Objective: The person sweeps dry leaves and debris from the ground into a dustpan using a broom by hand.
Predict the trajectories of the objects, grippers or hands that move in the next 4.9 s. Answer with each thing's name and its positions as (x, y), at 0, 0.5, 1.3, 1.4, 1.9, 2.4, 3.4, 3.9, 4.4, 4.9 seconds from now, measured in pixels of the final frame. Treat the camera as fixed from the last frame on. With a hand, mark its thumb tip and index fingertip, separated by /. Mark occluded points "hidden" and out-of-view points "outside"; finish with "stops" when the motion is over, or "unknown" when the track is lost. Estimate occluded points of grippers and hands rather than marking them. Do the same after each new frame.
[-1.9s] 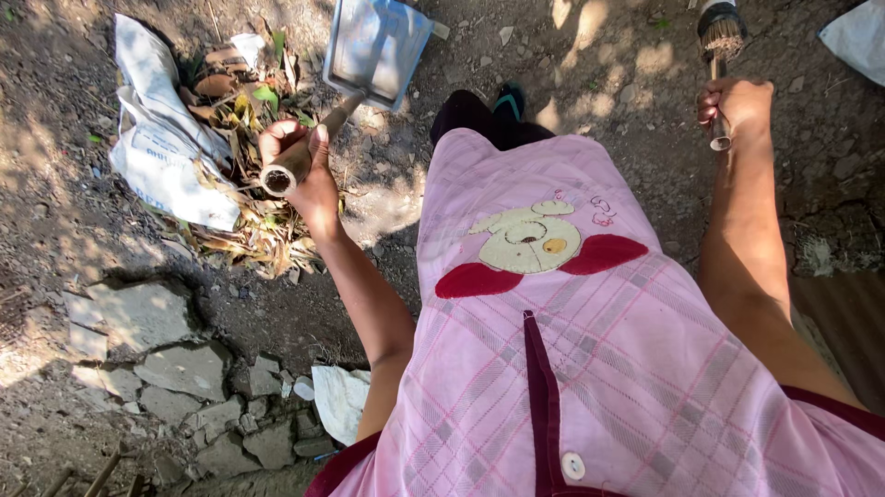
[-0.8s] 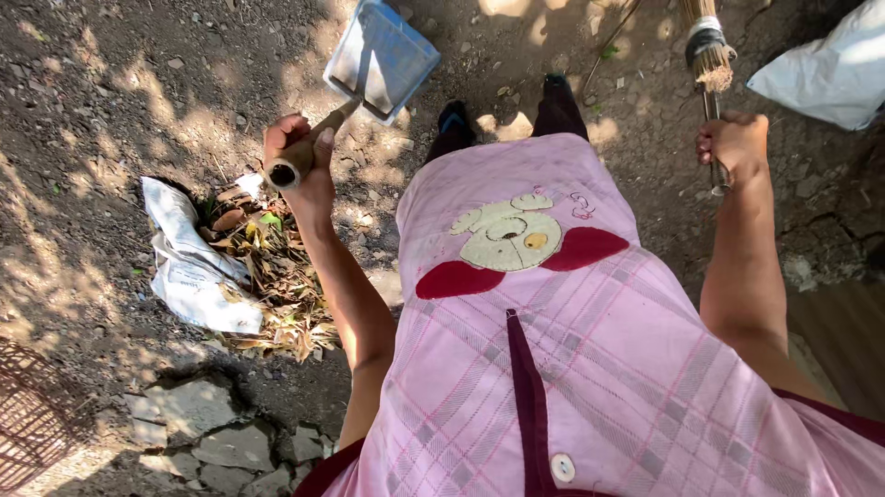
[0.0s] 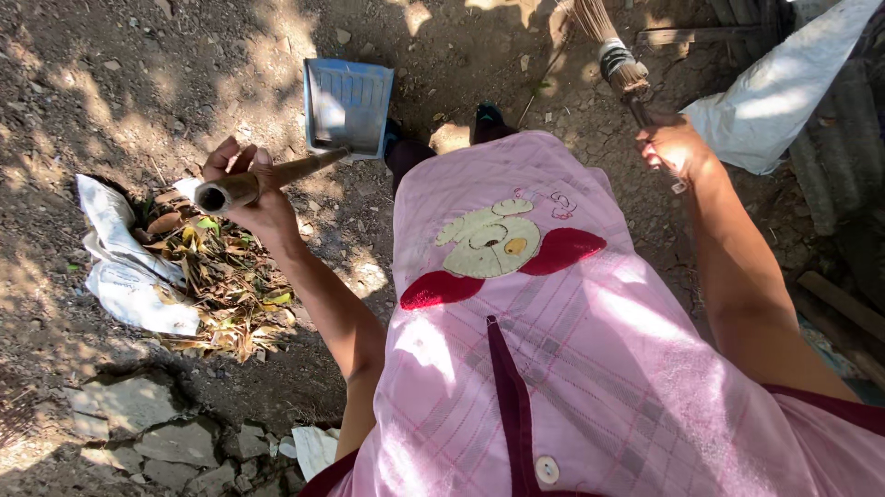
blue dustpan with bamboo handle: (347, 113) (367, 130) (379, 91) (377, 95) (382, 110) (360, 107) (350, 145) (357, 148) (331, 177) (303, 203)
stick broom with metal handle: (617, 62) (692, 58) (660, 88) (640, 89) (697, 68) (681, 77) (722, 102) (564, 113) (576, 63) (494, 104)
left hand: (261, 151)/(233, 149) (277, 151)/(246, 146) (302, 133)/(272, 125) (305, 134)/(277, 128) (299, 141)/(269, 134) (308, 148)/(280, 144) (283, 173)/(255, 173) (290, 197)/(265, 199) (273, 222)/(249, 226) (251, 244)/(229, 248)
right hand: (639, 134)/(633, 134) (678, 138)/(681, 136) (666, 155)/(662, 148) (660, 170)/(655, 158) (696, 149)/(693, 149) (703, 168)/(699, 156) (722, 173)/(719, 176) (642, 186)/(631, 172) (596, 128)/(600, 131) (567, 166)/(556, 155)

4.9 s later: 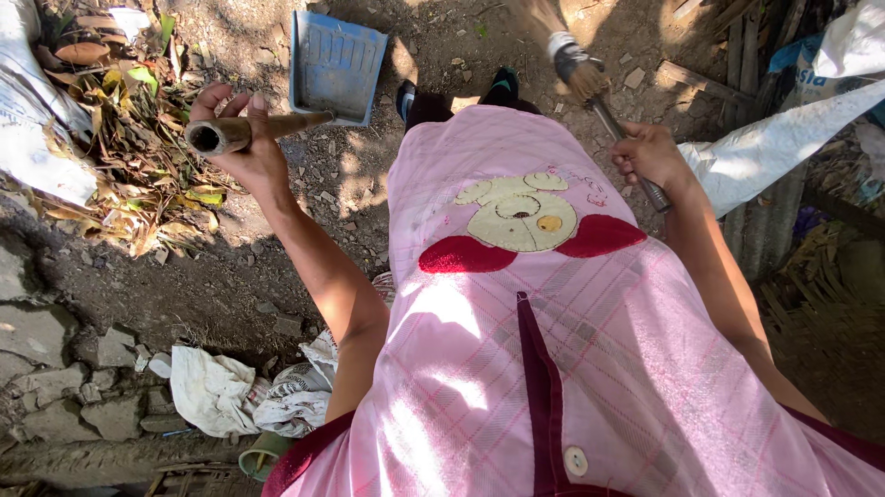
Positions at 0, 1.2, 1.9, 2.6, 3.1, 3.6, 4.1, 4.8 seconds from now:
blue dustpan with bamboo handle: (336, 75) (265, 108) (234, 142) (245, 129) (240, 1) outside outside outside
stick broom with metal handle: (570, 59) (512, 48) outside outside outside outside outside outside
left hand: (257, 97)/(224, 91) (235, 149)/(211, 146) (233, 181)/(206, 181) (213, 177)/(184, 177) (191, 89)/(166, 98) (149, 22)/(131, 37) outside outside
right hand: (615, 150)/(605, 136) (530, 113)/(533, 107) (472, 41)/(465, 60) (381, 21)/(383, 13) outside outside outside outside

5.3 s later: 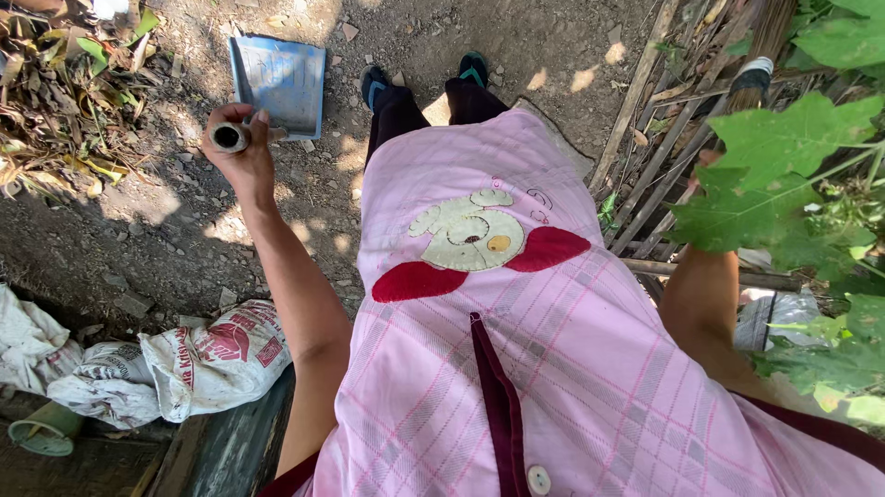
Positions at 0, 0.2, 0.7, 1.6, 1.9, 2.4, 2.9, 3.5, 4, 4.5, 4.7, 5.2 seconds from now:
blue dustpan with bamboo handle: (281, 91) (289, 90) (293, 88) (299, 91) (255, 100) (272, 105) (230, 90) (202, 38) (175, 49) (178, 51) (175, 41) outside
stick broom with metal handle: (752, 79) (699, 45) (714, 52) (685, 118) (634, 54) outside outside outside outside outside outside outside
left hand: (262, 114)/(255, 115) (279, 97)/(270, 97) (297, 103)/(285, 102) (307, 73)/(300, 79) (313, 59)/(305, 60) (272, 83)/(264, 87) (238, 110)/(224, 106) (265, 84)/(240, 71) (263, 80)/(241, 60) (271, 71)/(258, 52) (266, 67)/(256, 50) (196, 27)/(180, 22)
right hand: (702, 149)/(700, 148) (663, 111)/(665, 104) (681, 151)/(687, 137) (660, 177)/(661, 178) (627, 140)/(625, 138) (620, 69)/(613, 67) (507, 92)/(499, 67) (442, 58)/(438, 36) (469, 4)/(468, 6) (445, 84)/(440, 65) outside outside

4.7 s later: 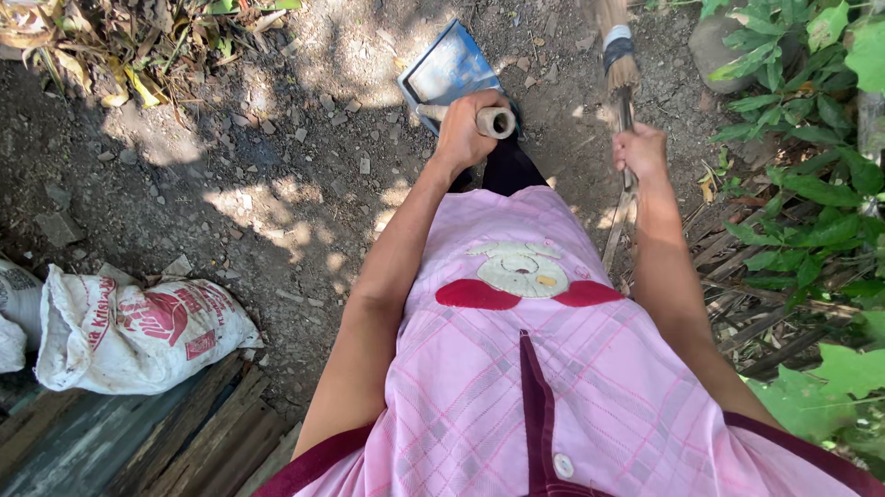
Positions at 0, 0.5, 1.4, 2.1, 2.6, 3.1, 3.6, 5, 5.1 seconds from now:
blue dustpan with bamboo handle: (445, 73) (452, 25) (442, 23) (436, 26) (435, 23) (434, 21) (436, 31) (288, 72) (282, 83)
stick broom with metal handle: (618, 51) outside outside outside outside outside outside outside outside
left hand: (501, 127)/(504, 112) (484, 79)/(475, 69) (518, 68)/(514, 55) (526, 60)/(525, 44) (531, 42)/(529, 23) (535, 67)/(532, 45) (527, 61)/(526, 37) (353, 78)/(350, 52) (350, 84)/(346, 61)
right hand: (618, 140)/(613, 135) (652, 29)/(649, 27) (683, 19)/(677, 21) (665, 23)/(661, 18) (663, 49)/(669, 43) (702, 82)/(693, 64) (613, 46)/(617, 48) (565, 66)/(563, 55) (554, 47)/(555, 46)

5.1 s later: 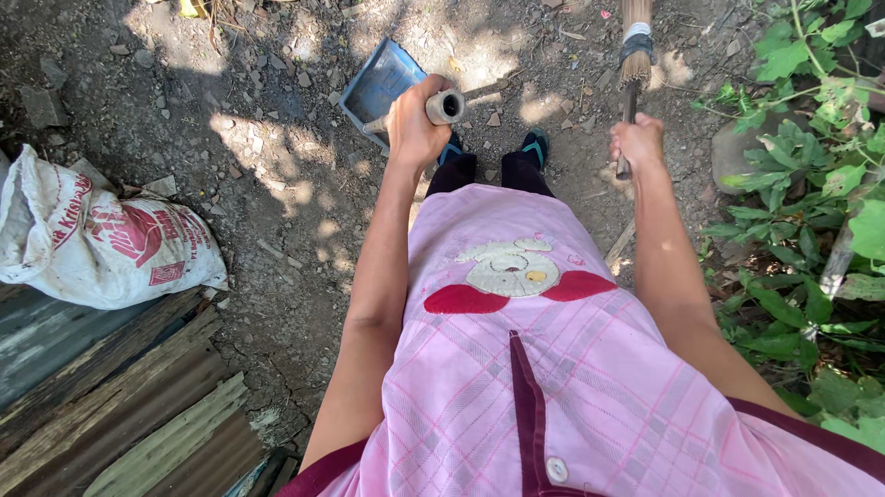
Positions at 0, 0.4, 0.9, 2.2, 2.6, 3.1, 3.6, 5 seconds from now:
blue dustpan with bamboo handle: (382, 90) (363, 83) (357, 81) (371, 92) (364, 93) (370, 97) (363, 101) (318, 145)
stick broom with metal handle: (636, 48) (505, 40) outside (518, 89) (594, 129) (497, 104) (591, 148) (499, 59)
left hand: (443, 112)/(447, 91) (430, 94)/(429, 90) (446, 131)/(447, 115) (464, 113)/(465, 100) (442, 120)/(446, 106) (448, 124)/(452, 111) (442, 137)/(442, 123) (322, 146)/(317, 150)
right hand: (616, 127)/(617, 127) (536, 131)/(532, 113) (559, 33)/(555, 34) (539, 186)/(534, 171) (592, 208)/(597, 205) (533, 183)/(532, 177) (589, 212)/(589, 212) (522, 118)/(519, 112)

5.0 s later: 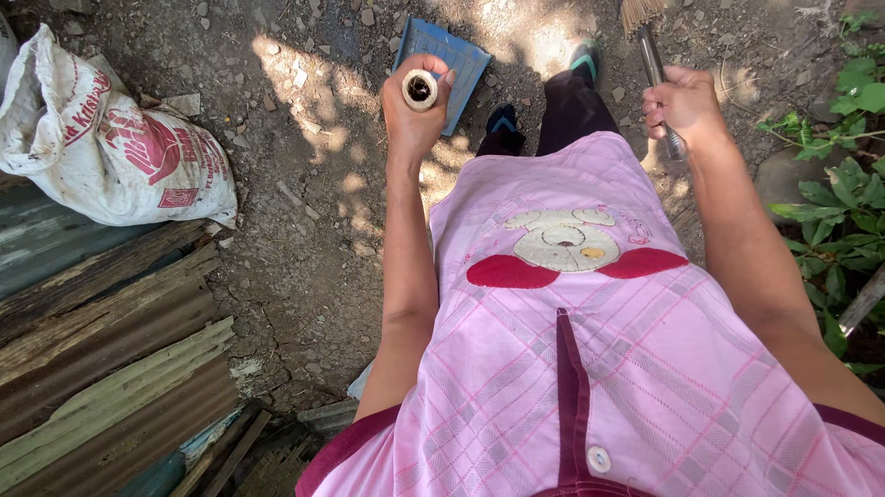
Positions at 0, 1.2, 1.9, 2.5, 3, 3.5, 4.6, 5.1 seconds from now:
blue dustpan with bamboo handle: (448, 72) outside outside outside outside outside outside outside
stick broom with metal handle: (643, 21) outside outside outside outside outside outside outside
left hand: (452, 74)/(446, 78) outside outside outside outside outside outside outside
right hand: (648, 92)/(646, 84) (869, 45)/(859, 40) (877, 26)/outside outside outside outside outside outside

